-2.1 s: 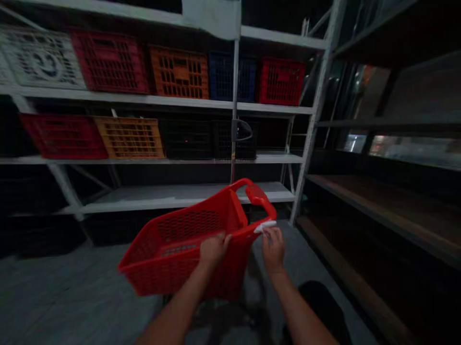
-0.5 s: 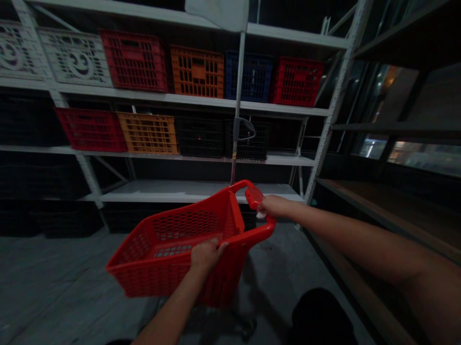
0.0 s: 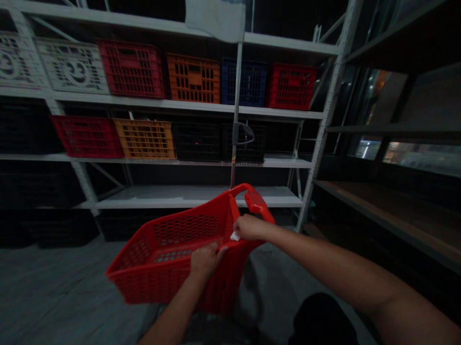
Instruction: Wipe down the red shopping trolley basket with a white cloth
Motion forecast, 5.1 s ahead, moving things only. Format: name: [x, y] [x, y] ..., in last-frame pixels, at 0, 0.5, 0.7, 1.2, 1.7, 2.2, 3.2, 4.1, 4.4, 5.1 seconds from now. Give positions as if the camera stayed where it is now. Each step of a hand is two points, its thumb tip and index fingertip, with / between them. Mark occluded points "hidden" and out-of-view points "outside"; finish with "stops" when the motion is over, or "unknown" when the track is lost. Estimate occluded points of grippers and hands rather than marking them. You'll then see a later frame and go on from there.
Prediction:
red shopping trolley: [193, 253] [197, 244] [199, 243] [200, 244] [198, 243] [195, 244] [193, 241] [199, 240] [203, 238] [210, 232]
white cloth: [236, 236] [263, 226] [258, 238] [265, 243] [256, 230] [242, 221] [223, 230] [243, 208] [230, 221] [227, 233]
left hand: [225, 246]/[216, 250] [216, 245]/[209, 250] [216, 245]/[210, 250] [208, 249]/[204, 254] [204, 245]/[204, 248] [239, 254]/[226, 260] [228, 254]/[215, 260] [218, 257]/[205, 259] [212, 257]/[203, 256] [217, 235]/[206, 246]
right hand: [241, 231]/[240, 237] [267, 230]/[262, 230] [263, 247]/[258, 245] [269, 241]/[266, 240] [257, 229]/[254, 230] [243, 223]/[239, 224] [225, 227]/[223, 230] [247, 208]/[247, 211] [231, 221]/[229, 224] [228, 244]/[224, 239]

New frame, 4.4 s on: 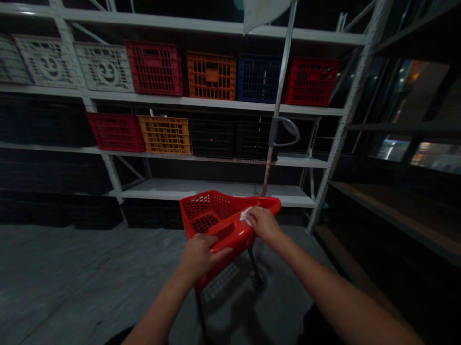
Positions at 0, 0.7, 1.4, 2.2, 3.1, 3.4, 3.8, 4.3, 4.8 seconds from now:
red shopping trolley: [220, 230] [227, 225] [227, 226] [223, 222] [229, 222] [230, 222] stops
white cloth: [246, 216] [244, 227] [244, 217] [224, 211] [253, 216] [257, 218] [257, 224] [246, 228] [251, 232]
left hand: [229, 248]/[220, 246] [234, 228]/[223, 237] [231, 229]/[216, 235] [224, 221]/[205, 227] [221, 224]/[202, 229] [221, 223]/[202, 228] stops
right hand: [247, 216]/[244, 218] [244, 237]/[240, 233] [249, 221]/[242, 220] [227, 212]/[224, 215] [257, 215]/[255, 217] [259, 219]/[254, 218] [262, 224]/[254, 222] [251, 241]/[239, 232] [254, 245]/[244, 237]

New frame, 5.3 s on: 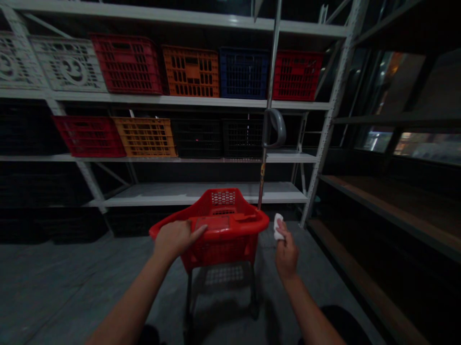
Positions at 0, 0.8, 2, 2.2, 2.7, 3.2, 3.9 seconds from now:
red shopping trolley: [220, 227] [218, 229] [232, 228] [233, 227] [239, 232] [244, 233] [245, 235]
white cloth: [278, 226] [266, 218] [243, 234] [241, 229] [257, 248] [255, 241] [239, 233]
left hand: [205, 227]/[188, 231] [204, 228]/[186, 233] [231, 239]/[232, 234] [230, 238]/[232, 234] [215, 239]/[221, 237] [204, 233]/[211, 232] [228, 238]/[218, 241]
right hand: [280, 238]/[273, 228] [270, 225]/[264, 214] [240, 232]/[242, 235] [246, 230]/[245, 230] [263, 255]/[254, 247] [255, 247]/[250, 241] [252, 241]/[240, 231]

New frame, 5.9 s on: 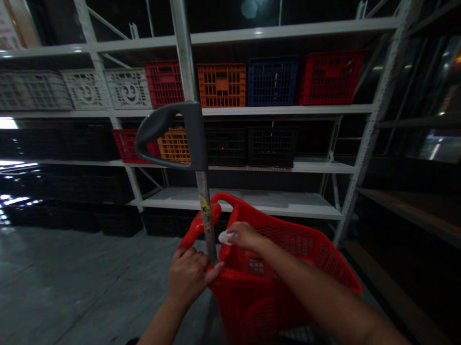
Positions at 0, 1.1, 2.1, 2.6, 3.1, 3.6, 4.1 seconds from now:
white cloth: [225, 238] [235, 210] [225, 246] [246, 258] [271, 271] [250, 264] [354, 277]
left hand: [219, 262]/[207, 266] [220, 268]/[207, 274] [219, 267]/[206, 274] [220, 266]/[206, 272] [218, 257]/[207, 259] [221, 254]/[207, 259] [221, 251]/[209, 255]
right hand: [228, 240]/[225, 236] [233, 210]/[230, 212] [231, 252]/[220, 254] unknown

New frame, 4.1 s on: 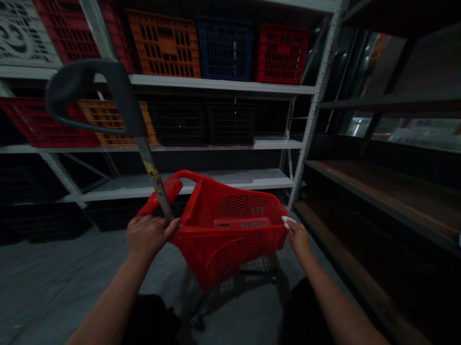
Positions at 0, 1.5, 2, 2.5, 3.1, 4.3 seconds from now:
white cloth: [288, 221] [235, 299] [242, 317] [242, 319] [223, 289] [231, 282]
left hand: [176, 221]/[165, 227] [239, 294]/[239, 288] [227, 296]/[253, 320] [237, 297]/[250, 310] [218, 289]/[220, 267] [228, 296]/[229, 284]
right hand: [288, 227]/[281, 221] [237, 242]/[241, 246] [228, 208]/[230, 211] [227, 208]/[228, 210] [223, 275]/[227, 273] [244, 261]/[241, 266]

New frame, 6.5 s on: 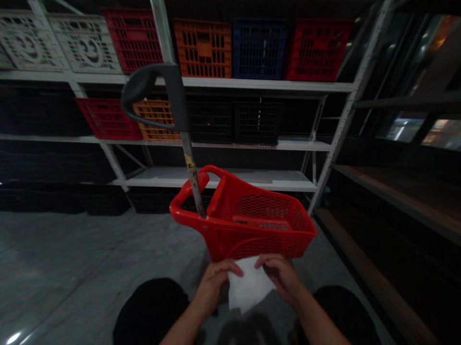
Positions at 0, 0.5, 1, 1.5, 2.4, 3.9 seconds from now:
white cloth: [249, 284] [237, 274] [241, 222] [237, 223] [278, 231] [238, 223]
left hand: [234, 274]/[240, 277] [240, 268]/[237, 268] [204, 212]/[198, 207] [203, 207]/[199, 210] [200, 206]/[195, 201] [219, 206]/[214, 212]
right hand: [262, 262]/[257, 267] [239, 283]/[234, 268] [242, 223]/[235, 224] [237, 225]/[229, 226] [279, 233]/[272, 230] [244, 229]/[236, 225]

